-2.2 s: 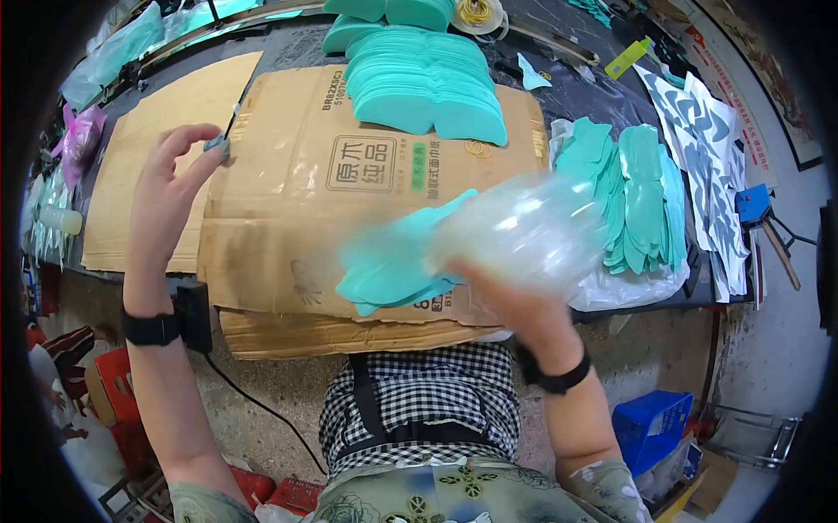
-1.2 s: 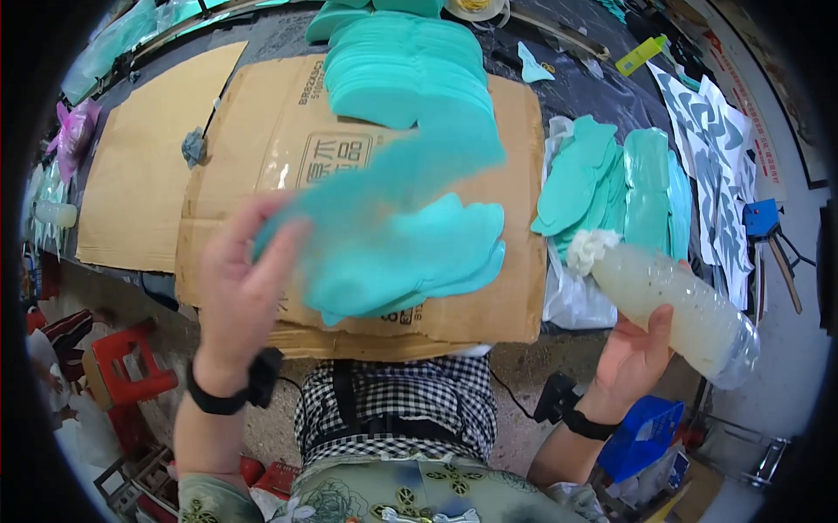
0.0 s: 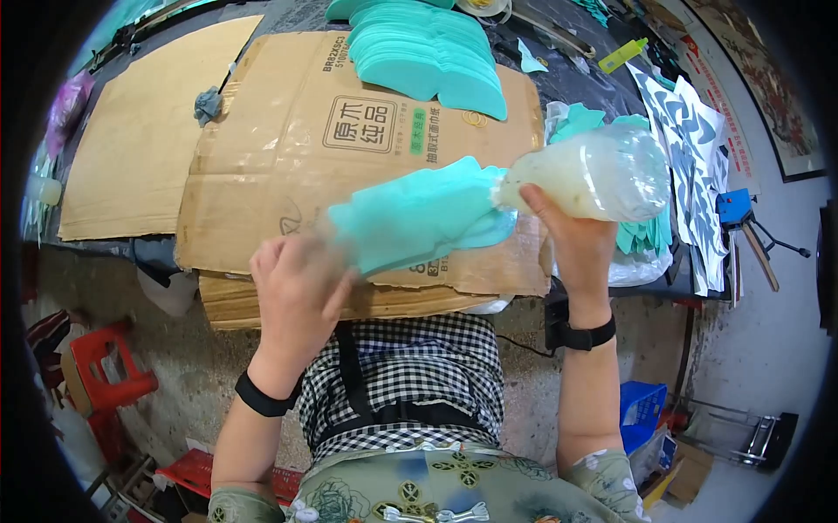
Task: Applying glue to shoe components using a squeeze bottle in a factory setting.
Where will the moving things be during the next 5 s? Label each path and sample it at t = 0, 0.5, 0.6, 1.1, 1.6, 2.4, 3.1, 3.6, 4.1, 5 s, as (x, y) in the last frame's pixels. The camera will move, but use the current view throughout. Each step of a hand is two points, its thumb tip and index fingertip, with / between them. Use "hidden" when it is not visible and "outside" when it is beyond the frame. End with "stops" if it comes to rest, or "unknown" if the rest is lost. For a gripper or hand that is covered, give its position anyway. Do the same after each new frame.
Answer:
translucent glue squeeze bottle: (587, 177) (493, 181) (461, 178) (600, 177) (461, 302) (625, 218) (618, 268) (626, 252) (547, 129) (477, 231)
teal foam shoe piece: (416, 220) (416, 220) (416, 220) (416, 220) (416, 220) (415, 216) (425, 207) (422, 202) (379, 236) (379, 236)
left hand: (339, 275)/(339, 243) (236, 272)/(221, 244) (253, 272)/(237, 248) (313, 261)/(313, 231) (273, 241)/(278, 220) (358, 262)/(347, 220) (361, 254)/(363, 231) (369, 251)/(393, 221) (368, 294)/(382, 258) (162, 242)/(158, 218)
right hand: (526, 197)/(547, 171) (395, 240)/(382, 197) (396, 237)/(387, 192) (539, 192)/(550, 175) (377, 321)/(385, 267) (609, 207)/(616, 191) (609, 264)/(616, 242) (597, 246)/(611, 216) (481, 164)/(500, 130) (389, 268)/(386, 229)

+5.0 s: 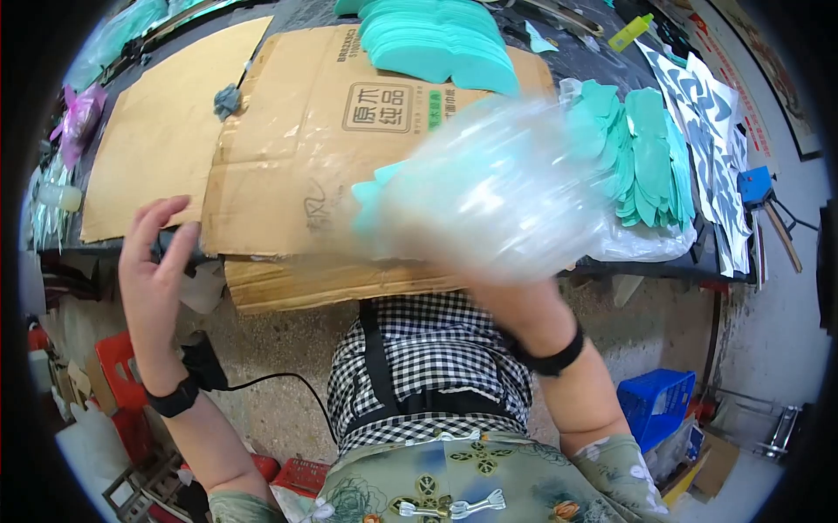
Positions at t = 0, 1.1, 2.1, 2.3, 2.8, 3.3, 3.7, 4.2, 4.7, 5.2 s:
translucent glue squeeze bottle: (495, 194) (653, 214) (606, 179) (562, 168) (538, 215) (507, 240) (422, 116) (622, 210) (643, 226) (671, 244)
teal foam shoe piece: (445, 67) (433, 86) (432, 199) (412, 215) (412, 215) (412, 215) (412, 215) (412, 215) (438, 215) (449, 198)
left hand: (187, 226)/(183, 205) (394, 69)/(366, 19) (398, 216)/(394, 194) (390, 228)/(394, 209) (308, 238)/(306, 214) (272, 251)/(266, 235) (256, 262)/(248, 247) (347, 234)/(346, 213) (363, 223)/(359, 211) (381, 222)/(396, 199)
right hand: (411, 234)/(406, 194) (630, 205)/(614, 188) (522, 196)/(542, 151) (503, 191)/(521, 156) (473, 225)/(484, 180) (429, 248)/(439, 200) (375, 190)/(374, 142) (540, 215)/(552, 192) (592, 225)/(612, 203) (641, 229)/(668, 203)

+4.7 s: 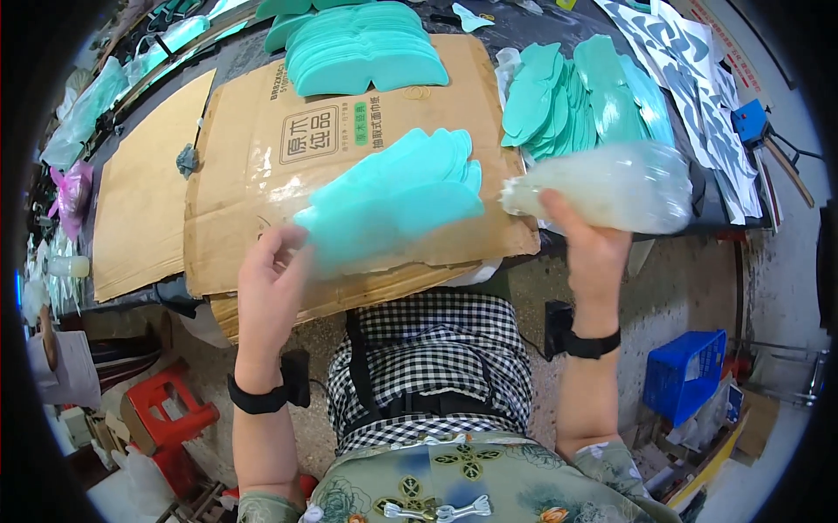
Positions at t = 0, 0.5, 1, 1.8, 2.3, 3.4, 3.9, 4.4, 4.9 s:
translucent glue squeeze bottle: (605, 188) (639, 204) (478, 70) (379, 256) (429, 162) (589, 145) (456, 211) (474, 77) (624, 139)
teal foam shoe piece: (393, 222) (389, 205) (382, 222) (382, 222) (382, 222) (382, 222) (382, 222) (382, 222) hidden
teal foam shoe piece: (372, 73) (372, 73) (372, 73) (372, 73) (372, 73) (372, 73) (372, 73) (353, 73) (323, 171)
left hand: (309, 248)/(305, 237) (313, 246)/(319, 223) (331, 279)/(346, 260) (218, 269)/(213, 251) (139, 242)/(134, 227) (313, 88)/(300, 46) (328, 91)/(298, 62) (300, 84)/(281, 71) (271, 202)/(265, 204)
right hand: (543, 200)/(565, 171) (594, 194)/(630, 155) (410, 133)/(422, 114) (347, 244)/(333, 192) (381, 211)/(368, 174) (533, 160)/(550, 119) (412, 226)/(392, 179) (442, 123)/(450, 102) (589, 127)/(607, 106)

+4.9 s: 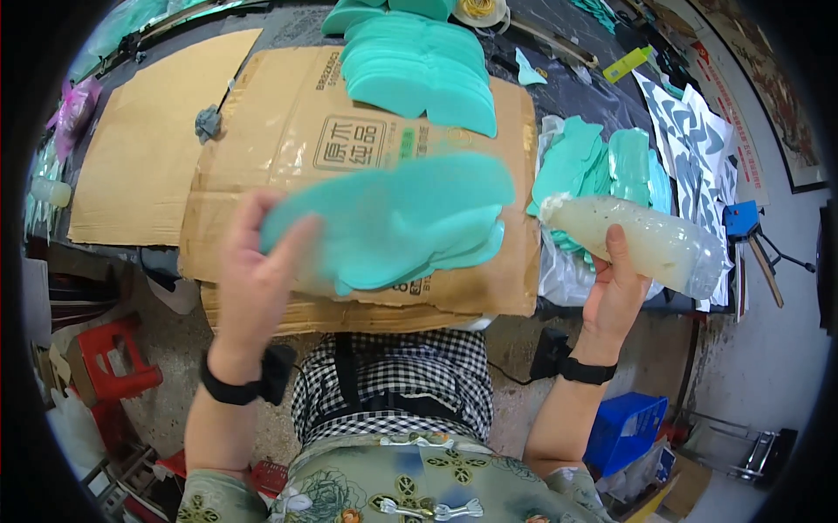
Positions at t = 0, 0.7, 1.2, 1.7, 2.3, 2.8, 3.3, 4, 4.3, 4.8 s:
translucent glue squeeze bottle: (635, 242) (519, 189) (420, 189) (563, 176) (260, 311) (609, 241) (621, 280) (475, 226) (573, 186) (477, 201)
teal foam shoe piece: (386, 209) (405, 245) (405, 245) (405, 245) (405, 245) (404, 239) (460, 145) (393, 249) stops
left hand: (313, 216)/(303, 214) (340, 273)/(335, 255) (259, 286)/(250, 265) (266, 289)/(260, 270) (229, 273)/(238, 237) (310, 264)/(310, 253) (311, 209)/(315, 201) (327, 307)/(349, 289) (289, 283)/(298, 267) (166, 248)/(164, 234)
right hand: (612, 226)/(630, 207) (454, 221)/(468, 192) (364, 242)/(368, 210) (503, 200)/(515, 172) (299, 314)/(292, 273) (582, 225)/(599, 209) (608, 267)/(619, 246) (445, 217)/(454, 191) (508, 213)/(527, 191) (385, 246)/(400, 206)

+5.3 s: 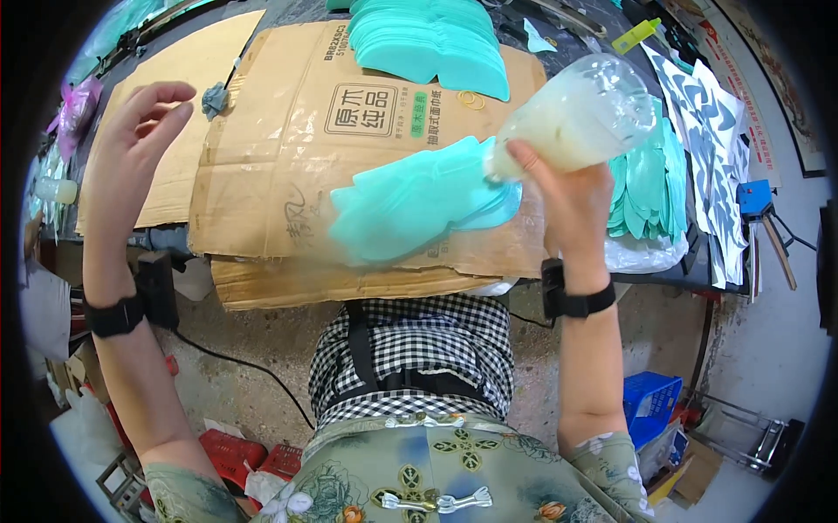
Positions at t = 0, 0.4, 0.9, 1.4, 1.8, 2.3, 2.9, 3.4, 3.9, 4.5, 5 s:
translucent glue squeeze bottle: (576, 118) (309, 370) (628, 196) (671, 243) (575, 170) (552, 91) (358, 178) (549, 121) (470, 207) (615, 160) (643, 231)
teal foam shoe piece: (435, 67) (435, 67) (437, 69) (447, 47) (429, 195) (400, 213) (400, 213) (400, 213) (400, 213) (416, 216) (444, 211)
left hand: (180, 107)/(182, 101) (266, 86)/(261, 83) (383, 78)/(358, 22) (333, 88)/(319, 54) (387, 216)/(371, 193) (363, 262)/(366, 230) (343, 278)/(344, 256) (317, 259)/(320, 237) (230, 263)/(225, 246) (345, 255)/(337, 236) (344, 214)/(351, 199)
right hand: (516, 153)/(532, 135) (326, 326)/(310, 263) (573, 182)/(595, 156) (665, 228)/(675, 208) (498, 180)/(517, 150) (498, 128)/(519, 110) (353, 218)/(360, 181) (484, 164)/(505, 133) (361, 257)/(355, 198) (579, 150)/(596, 134) (636, 221)/(643, 200)

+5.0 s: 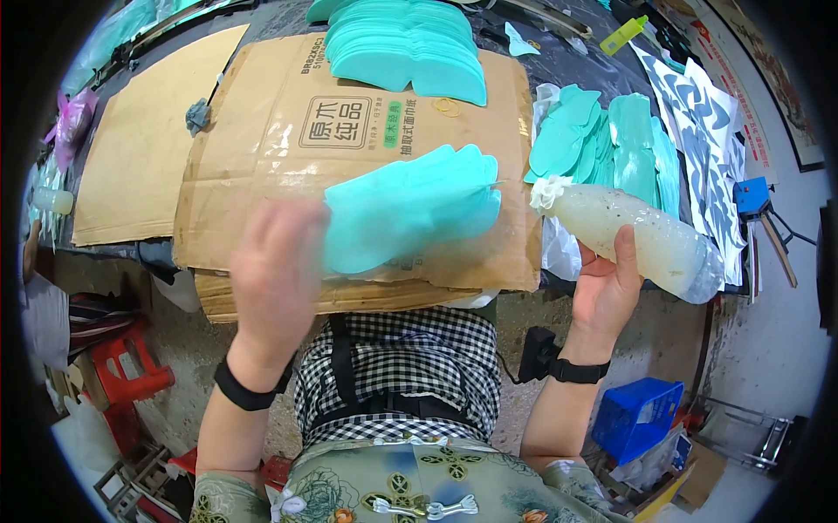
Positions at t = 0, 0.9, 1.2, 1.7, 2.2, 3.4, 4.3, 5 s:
translucent glue squeeze bottle: (631, 235) (574, 163) (544, 224) (423, 123) (596, 146) (628, 221) (586, 191) (494, 187)
teal foam shoe piece: (410, 75) (410, 75) (410, 75) (410, 75) (410, 75) (410, 76) (269, 152) (378, 234)
left hand: (311, 228)/(316, 213) (331, 281)/(350, 256) (300, 266)/(312, 241) (237, 272)/(235, 247) (145, 170)/(148, 154) (362, 64)/(345, 32) (220, 204)/(216, 184) (350, 246)/(343, 222)
right hand: (623, 225)/(631, 202) (517, 172)/(535, 154) (470, 226)/(497, 189) (342, 197)/(344, 156) (538, 160)/(555, 140) (657, 247)/(631, 195) (570, 201)/(577, 166) (420, 226)/(442, 181)

